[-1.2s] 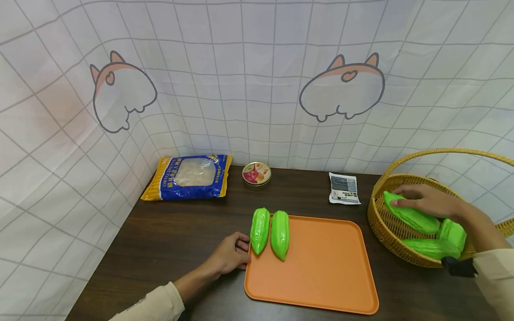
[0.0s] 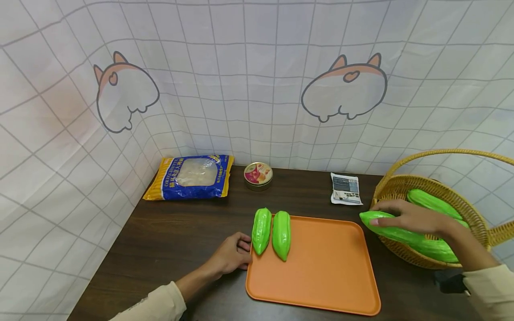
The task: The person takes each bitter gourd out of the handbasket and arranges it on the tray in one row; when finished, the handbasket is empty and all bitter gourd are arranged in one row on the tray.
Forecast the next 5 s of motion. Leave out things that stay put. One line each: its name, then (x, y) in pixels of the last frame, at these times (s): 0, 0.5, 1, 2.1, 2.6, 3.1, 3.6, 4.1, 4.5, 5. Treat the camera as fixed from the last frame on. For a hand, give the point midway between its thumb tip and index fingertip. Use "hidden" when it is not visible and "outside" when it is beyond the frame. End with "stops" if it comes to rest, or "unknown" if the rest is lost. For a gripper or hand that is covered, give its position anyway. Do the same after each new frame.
green bitter gourd: (392, 228) (375, 229) (362, 236) (334, 231) (325, 229) (320, 234) (314, 235) (311, 236) (307, 236) (304, 235)
right hand: (366, 215) (349, 218) (341, 232) (323, 225) (322, 223) (320, 223) (313, 216) (307, 214) (303, 214) (300, 213)

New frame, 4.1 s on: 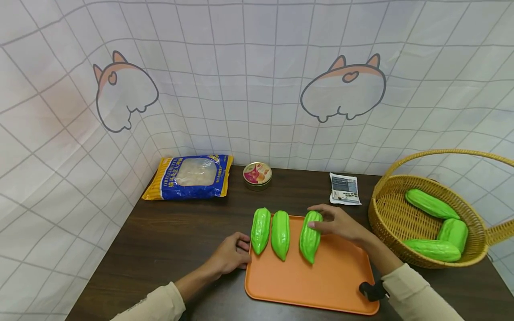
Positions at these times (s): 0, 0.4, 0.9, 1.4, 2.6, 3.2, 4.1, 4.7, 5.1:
green bitter gourd: (310, 235) (306, 236) (303, 235) (299, 234) stops
right hand: (306, 214) (302, 214) (300, 213) (299, 217) (298, 216) (303, 210) (337, 206) (380, 201) (395, 192)

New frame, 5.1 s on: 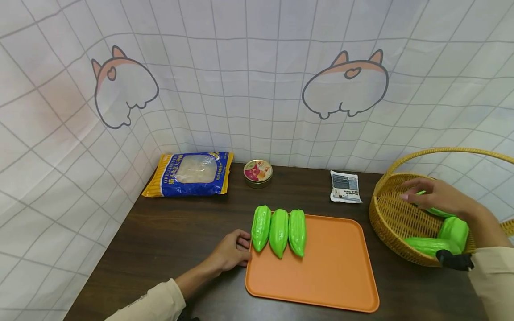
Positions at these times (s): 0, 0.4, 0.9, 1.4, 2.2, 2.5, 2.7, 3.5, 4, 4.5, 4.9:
green bitter gourd: (434, 207) (433, 205) (433, 204) (428, 212) (427, 218) (426, 220) (426, 223) (419, 218) (416, 214) (417, 208) (416, 207)
right hand: (396, 190) (404, 184) (409, 186) (408, 189) (408, 202) (409, 202) (408, 205) (405, 202) (405, 198) (405, 193) (405, 191)

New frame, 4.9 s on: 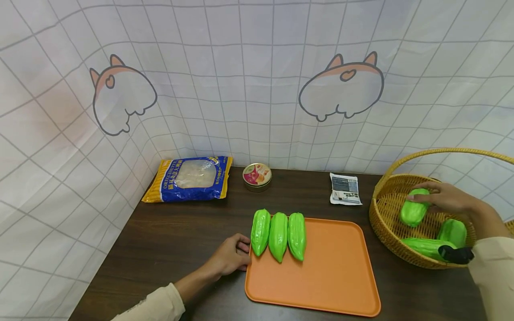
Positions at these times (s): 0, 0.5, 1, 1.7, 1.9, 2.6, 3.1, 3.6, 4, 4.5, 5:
green bitter gourd: (415, 208) (416, 210) (409, 215) (375, 225) (369, 232) (355, 233) (346, 237) (337, 245) (330, 241) (319, 239) (316, 239)
right hand: (405, 192) (407, 194) (401, 201) (373, 217) (365, 222) (349, 228) (339, 232) (331, 230) (325, 222) (316, 221) (313, 220)

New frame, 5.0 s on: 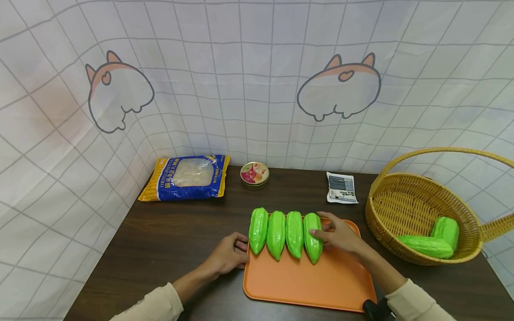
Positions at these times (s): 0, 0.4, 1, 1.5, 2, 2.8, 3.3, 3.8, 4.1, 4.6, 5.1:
green bitter gourd: (445, 232) (445, 232) (445, 232) (445, 232) (445, 232) (445, 232) (438, 230) (432, 229) (429, 229) stops
right hand: (311, 219) (310, 219) (312, 219) (313, 218) (336, 206) (410, 192) unknown

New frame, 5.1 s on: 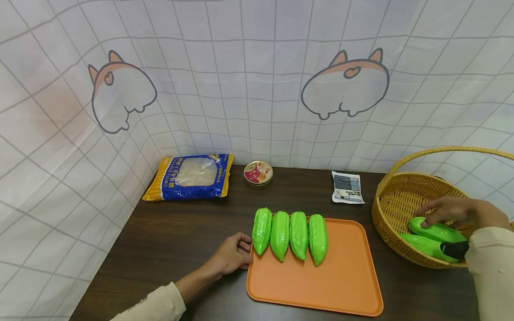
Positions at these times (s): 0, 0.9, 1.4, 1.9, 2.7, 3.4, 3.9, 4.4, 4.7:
green bitter gourd: (438, 232) (437, 228) (433, 221) (427, 213) (425, 208) (417, 214) (407, 221) (388, 229) (376, 234)
right hand: (412, 217) (412, 211) (411, 201) (409, 192) (412, 184) (406, 188) (397, 195) (378, 201) (365, 206)

